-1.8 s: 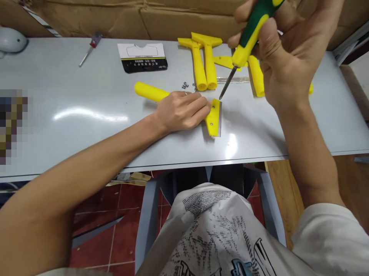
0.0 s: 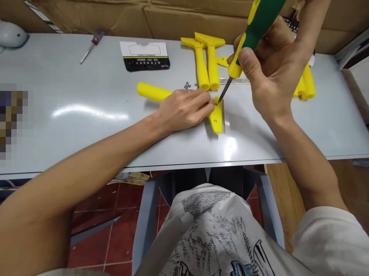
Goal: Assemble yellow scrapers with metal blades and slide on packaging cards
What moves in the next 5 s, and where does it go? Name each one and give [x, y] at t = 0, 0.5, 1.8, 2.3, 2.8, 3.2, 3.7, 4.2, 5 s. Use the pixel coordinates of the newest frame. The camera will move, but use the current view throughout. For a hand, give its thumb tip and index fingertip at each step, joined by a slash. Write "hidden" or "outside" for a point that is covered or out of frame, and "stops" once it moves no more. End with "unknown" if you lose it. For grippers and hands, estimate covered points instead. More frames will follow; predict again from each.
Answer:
green and yellow screwdriver: [249, 38] [264, 42] [245, 59] [251, 55] [249, 58] [245, 58] [249, 61] [258, 57] [249, 59]
yellow scraper with blade: [183, 103] [196, 116] [195, 115] [192, 113] [193, 114] [192, 114] [192, 114] [195, 117] [191, 113]
left hand: [210, 107]/[208, 108] [213, 120]/[219, 116] [217, 118]/[218, 118] [214, 118]/[217, 117] [216, 120]/[217, 118] [217, 120]/[219, 118] [218, 119]/[219, 116] [219, 120]/[220, 118] [215, 119]/[216, 118]
right hand: [222, 72]/outside [265, 55]/outside [224, 85]/[263, 29] [221, 69]/[241, 6] [237, 75]/outside [243, 86]/[266, 10] [237, 81]/[269, 20] [224, 97]/[241, 27] [258, 70]/[268, 13]

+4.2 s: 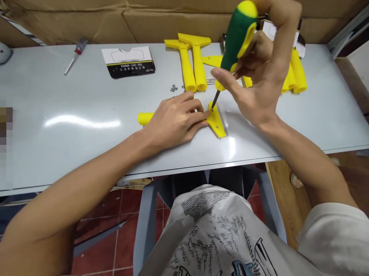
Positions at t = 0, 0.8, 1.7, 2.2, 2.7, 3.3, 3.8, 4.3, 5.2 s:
green and yellow screwdriver: [232, 54] [224, 57] [220, 58] [217, 60] [240, 57] [231, 96] stops
yellow scraper with blade: [183, 120] [179, 116] [179, 116] [189, 131] [185, 129] [169, 89] [111, 49] [46, 17] outside
black and white packaging card: [129, 61] [129, 61] [129, 61] [129, 61] [129, 61] [129, 61] [129, 61] [123, 58] [165, 2]
left hand: [208, 122]/[210, 119] [204, 121]/[206, 120] [204, 120]/[206, 119] [208, 125]/[205, 126] [205, 128]/[205, 123] [182, 88]/[164, 99] outside/[114, 38] [145, 80]/[99, 56] outside
right hand: [203, 99]/[215, 24] [233, 67]/[241, 6] [220, 77]/[221, 3] [219, 73]/[218, 21] [227, 61]/[243, 2] [233, 59]/[230, 52] [267, 17]/outside [151, 72]/[141, 59] [186, 37]/[203, 48]

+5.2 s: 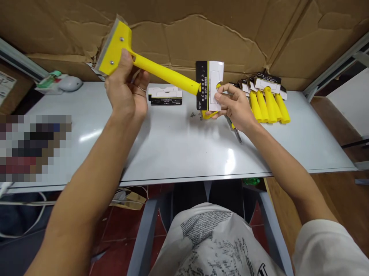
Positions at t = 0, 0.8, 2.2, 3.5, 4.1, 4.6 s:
yellow scraper with blade: [147, 65] [168, 74] [195, 93] [264, 104] [263, 94] [263, 94]
black and white packaging card: [209, 86] [211, 84] [209, 117] [257, 82] [261, 84] [261, 84]
yellow scraper handle: [203, 97] [203, 97] [203, 97] [203, 97] [196, 97] [199, 126]
left hand: [122, 53]/[128, 52] [151, 66]/[144, 66] [176, 73]/[162, 86] [192, 100]/[196, 100] [201, 93]/[193, 84] [188, 134]/[194, 127]
right hand: [212, 94]/[218, 95] [212, 98]/[218, 84] [207, 128]/[208, 101] [260, 82]/[262, 79] [231, 106]/[228, 105] [223, 112]/[220, 111]

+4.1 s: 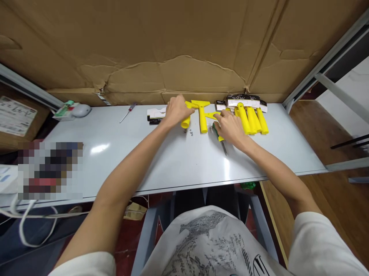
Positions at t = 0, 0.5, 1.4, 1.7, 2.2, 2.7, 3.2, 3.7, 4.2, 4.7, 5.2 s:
yellow scraper handle: [187, 115] [186, 141] [183, 155] [184, 162] [182, 160] [182, 160] [180, 163] [179, 163] [171, 163] [173, 161] [176, 161]
metal blade: hidden hidden [215, 127] [223, 107] [207, 141] [203, 155] [208, 154] [207, 155] [196, 154] [199, 153] [201, 152]
left hand: [191, 111]/[185, 103] [180, 150]/[185, 143] [193, 154]/[196, 144] [193, 157]/[203, 154] [199, 155]/[198, 141] [195, 152]/[196, 147] [194, 160]/[195, 153] [193, 161]/[198, 154] [173, 165]/[192, 152] [180, 160]/[196, 152] [180, 161]/[198, 152]
right hand: [217, 122]/[214, 120] [211, 127]/[209, 125] [215, 129]/[213, 129] [214, 97]/[221, 96] [214, 128]/[217, 125] [206, 161]/[209, 162] [203, 161]/[209, 146] [203, 160]/[206, 159] [207, 143]/[208, 133] [214, 120]/[214, 115] [213, 121]/[218, 114]

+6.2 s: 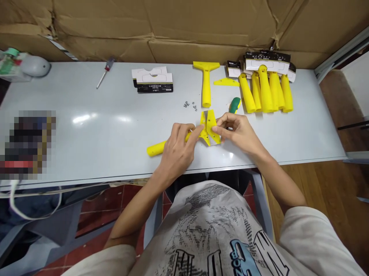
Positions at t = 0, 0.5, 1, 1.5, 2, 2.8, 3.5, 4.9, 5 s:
yellow scraper handle: [182, 139] [180, 139] [175, 139] [165, 141] [165, 141] [177, 143] [167, 134] [192, 120] [193, 121]
metal blade: [208, 127] [206, 129] [205, 131] [196, 130] [196, 130] [209, 134] [190, 123] [207, 104] [208, 105]
yellow cover plate: [213, 126] [208, 127] [200, 131] [191, 131] [191, 131] [203, 134] [184, 124] [203, 112] [203, 112]
left hand: [192, 136]/[205, 125] [196, 133]/[197, 120] [199, 132]/[196, 120] [186, 135]/[185, 120] [187, 134]/[186, 121] [198, 137]/[196, 129] [186, 129]/[180, 120] [213, 116]/[199, 113] [213, 115]/[199, 113]
right hand: [207, 132]/[218, 129] [202, 132]/[208, 122] [199, 128]/[206, 127] [198, 100]/[197, 108] [199, 106]/[194, 107] [199, 132]/[204, 130] [199, 108]/[197, 115] [203, 113]/[207, 109] [202, 114]/[209, 108]

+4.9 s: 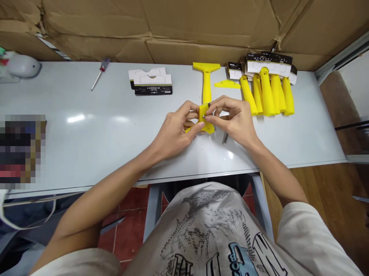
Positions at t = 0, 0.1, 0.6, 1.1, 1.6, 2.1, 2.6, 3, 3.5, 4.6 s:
green and yellow screwdriver: [229, 127] [229, 127] [233, 123] [245, 90] [234, 93] [234, 94] [227, 97] [219, 96] [218, 96] [223, 103]
yellow scraper handle: [193, 126] [194, 127] [185, 124] [183, 123] [181, 124] [183, 124] [183, 126] [184, 125] [183, 125] [181, 123]
metal blade: [209, 110] [209, 111] [209, 112] [216, 125] [216, 127] [216, 129] [217, 135] [218, 134] [218, 132] [216, 128]
yellow cover plate: [204, 117] [205, 118] [203, 111] [211, 125] [211, 127] [212, 128] [212, 133] [213, 131] [213, 129] [210, 123]
left hand: [215, 122]/[200, 118] [215, 122]/[200, 118] [204, 118]/[196, 114] [207, 129]/[200, 134] [205, 129]/[198, 134] [204, 130]/[198, 135] [207, 132]/[199, 136] [206, 133]/[201, 134] [206, 131]/[203, 134] [202, 128]/[204, 129]
right hand: [204, 119]/[208, 114] [204, 120]/[211, 113] [233, 112]/[231, 108] [236, 96]/[252, 54] [223, 97]/[254, 52] [219, 99]/[248, 57] [211, 111]/[230, 66] [218, 95]/[227, 63] [218, 91]/[227, 54] [231, 89]/[235, 67]

